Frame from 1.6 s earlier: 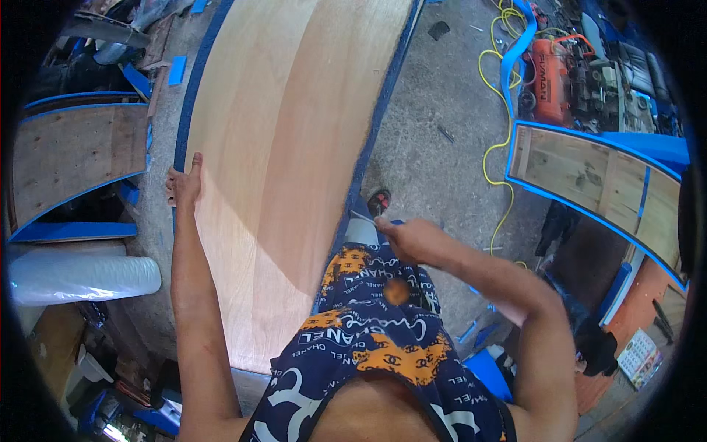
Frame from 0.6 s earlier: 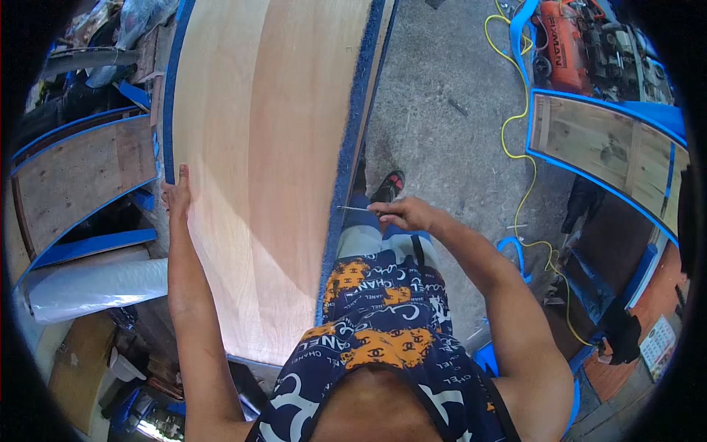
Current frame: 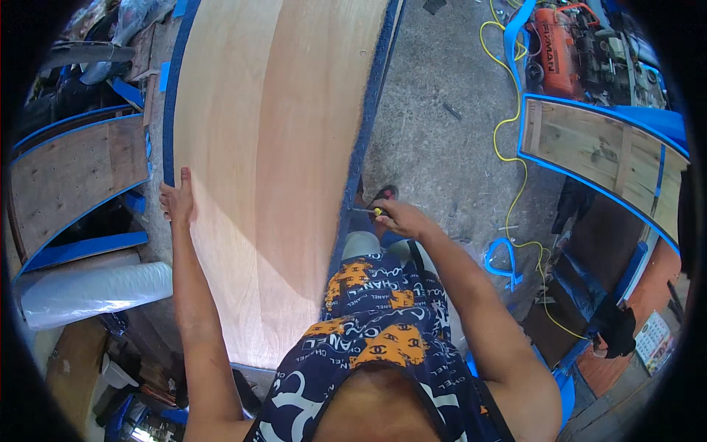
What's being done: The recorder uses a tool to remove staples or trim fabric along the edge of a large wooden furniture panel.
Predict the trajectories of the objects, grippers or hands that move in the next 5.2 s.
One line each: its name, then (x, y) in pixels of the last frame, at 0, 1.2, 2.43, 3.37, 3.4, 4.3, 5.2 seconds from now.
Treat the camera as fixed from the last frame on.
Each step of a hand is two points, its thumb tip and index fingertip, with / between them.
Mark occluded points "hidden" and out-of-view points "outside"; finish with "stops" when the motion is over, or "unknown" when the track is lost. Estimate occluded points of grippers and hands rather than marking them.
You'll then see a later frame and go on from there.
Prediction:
screwdriver with black and yellow handle: (377, 211) (380, 236) (378, 227) (375, 249) (375, 249) (383, 245) (305, 202)
left hand: (186, 167)/(158, 184) (191, 158)/(164, 175) (187, 162)/(159, 179) (185, 158)/(156, 175) (185, 159)/(156, 175) (199, 160)/(172, 174) (203, 163)/(176, 173)
right hand: (377, 222)/(372, 206) (395, 250)/(386, 230) (385, 233)/(377, 222) (387, 264)/(378, 242) (387, 265)/(378, 243) (395, 261)/(391, 237) (335, 224)/(322, 208)

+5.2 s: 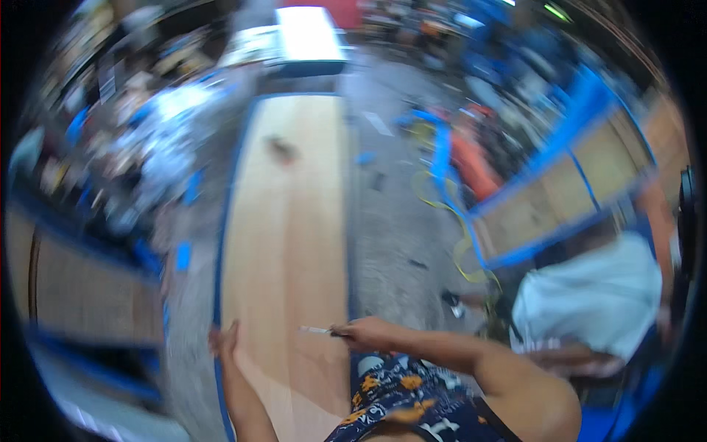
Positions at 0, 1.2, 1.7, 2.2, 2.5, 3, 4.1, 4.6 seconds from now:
screwdriver with black and yellow handle: (329, 331) hidden hidden (452, 357) (382, 354) stops
left hand: (238, 321)/(211, 328) (378, 329)/(364, 297) (370, 314)/(346, 287) (252, 296)/(222, 293) (231, 317)/(199, 325) stops
right hand: (353, 341)/(341, 335) (425, 416)/(423, 417) (433, 407)/(432, 408) (449, 370)/(453, 362) (397, 364)/(391, 349) (394, 371)/(386, 357) (396, 361)/(389, 355) (388, 364)/(383, 356)

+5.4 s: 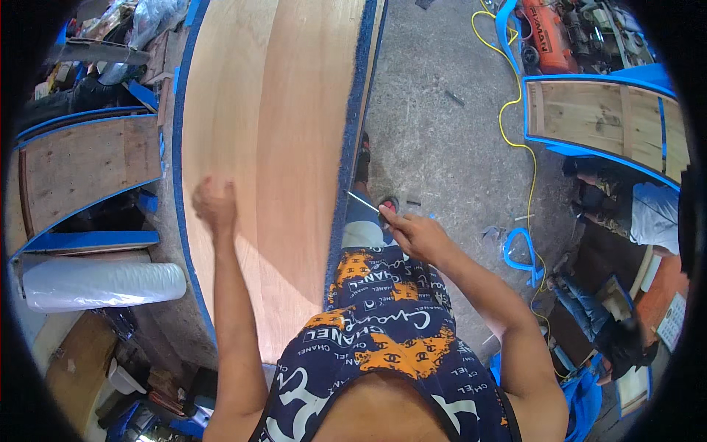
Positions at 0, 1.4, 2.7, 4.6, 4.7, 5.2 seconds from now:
screwdriver with black and yellow handle: (381, 212) (378, 194) (370, 195) (303, 298) (338, 259) (380, 227)
left hand: (230, 182)/(206, 178) (204, 183)/(175, 197) (197, 183)/(171, 195) unknown
right hand: (394, 232)/(383, 208) (387, 207)/(379, 196) (372, 202)/(368, 190) (316, 312)/(311, 290) (345, 277)/(347, 258) (391, 242)/(385, 218)

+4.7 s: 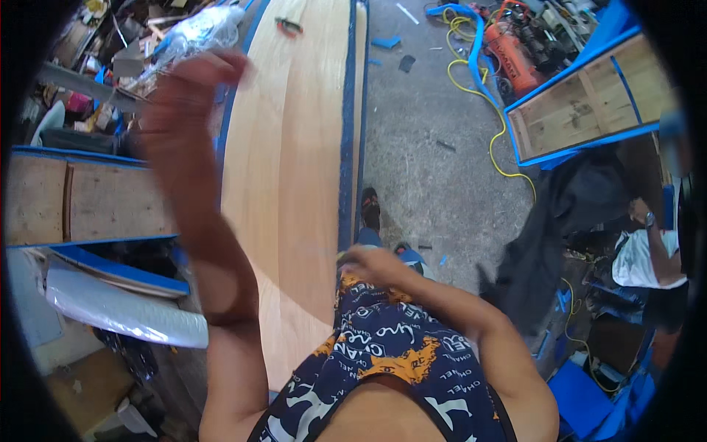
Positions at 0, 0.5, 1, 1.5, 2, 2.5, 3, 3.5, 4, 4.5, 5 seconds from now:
screwdriver with black and yellow handle: (341, 261) (377, 239) (375, 231) (372, 228) (372, 226) (382, 224) (373, 228) (390, 242) (377, 242) (374, 234) (378, 226)
left hand: (203, 95)/(219, 83) (344, 242)/(334, 245) (238, 226)/(216, 228) (238, 229)/(209, 233) stops
right hand: (347, 273)/(350, 262) (386, 249)/(381, 233) (387, 239)/(380, 226) (385, 235)/(376, 222) (381, 231)/(377, 225) (387, 225)/(381, 222) (372, 233)/(370, 226) (392, 250)/(395, 242) (385, 243)/(384, 239) (380, 233)/(383, 232) (382, 226)/(379, 225)

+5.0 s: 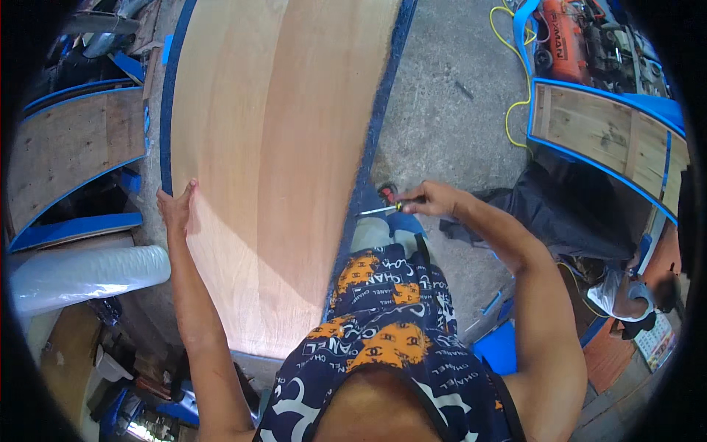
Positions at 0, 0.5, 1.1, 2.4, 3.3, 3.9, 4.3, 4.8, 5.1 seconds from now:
screwdriver with black and yellow handle: (398, 207) (386, 210) (393, 238) (388, 249) (389, 256) (394, 241) (393, 230) (372, 216) (385, 245)
right hand: (405, 212)/(396, 202) (391, 219)/(387, 204) (404, 251)/(396, 228) (399, 263)/(389, 241) (403, 273)/(395, 251) (402, 256)/(395, 238) (399, 240)/(390, 226) (379, 226)/(369, 210) (395, 258)/(386, 237)

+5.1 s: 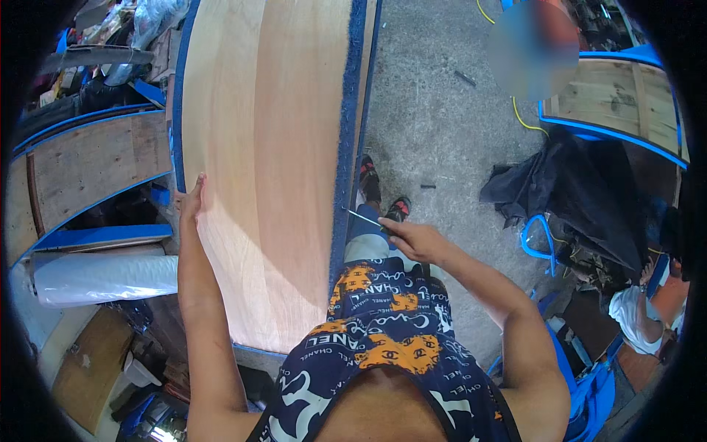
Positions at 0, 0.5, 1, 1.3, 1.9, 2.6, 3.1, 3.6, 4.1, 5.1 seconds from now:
screwdriver with black and yellow handle: (382, 227) (379, 233) (379, 232) (376, 228) (380, 217) (383, 220) (378, 244) stops
left hand: (203, 177)/(178, 185) (206, 173)/(175, 192) (207, 173)/(176, 188) (209, 174)/(176, 191) (207, 179)/(175, 193) (205, 181)/(173, 193) (339, 220)/(330, 217) (246, 207)/(228, 206) (210, 212)/(186, 222) (206, 211)/(186, 221)
right hand: (393, 239)/(383, 219) (391, 248)/(382, 229) (394, 249)/(383, 227) (384, 240)/(372, 217) (389, 223)/(377, 214) (389, 228)/(382, 213) (390, 258)/(387, 233) (386, 255)/(380, 232) (388, 255)/(385, 238) (388, 256)/(391, 245)

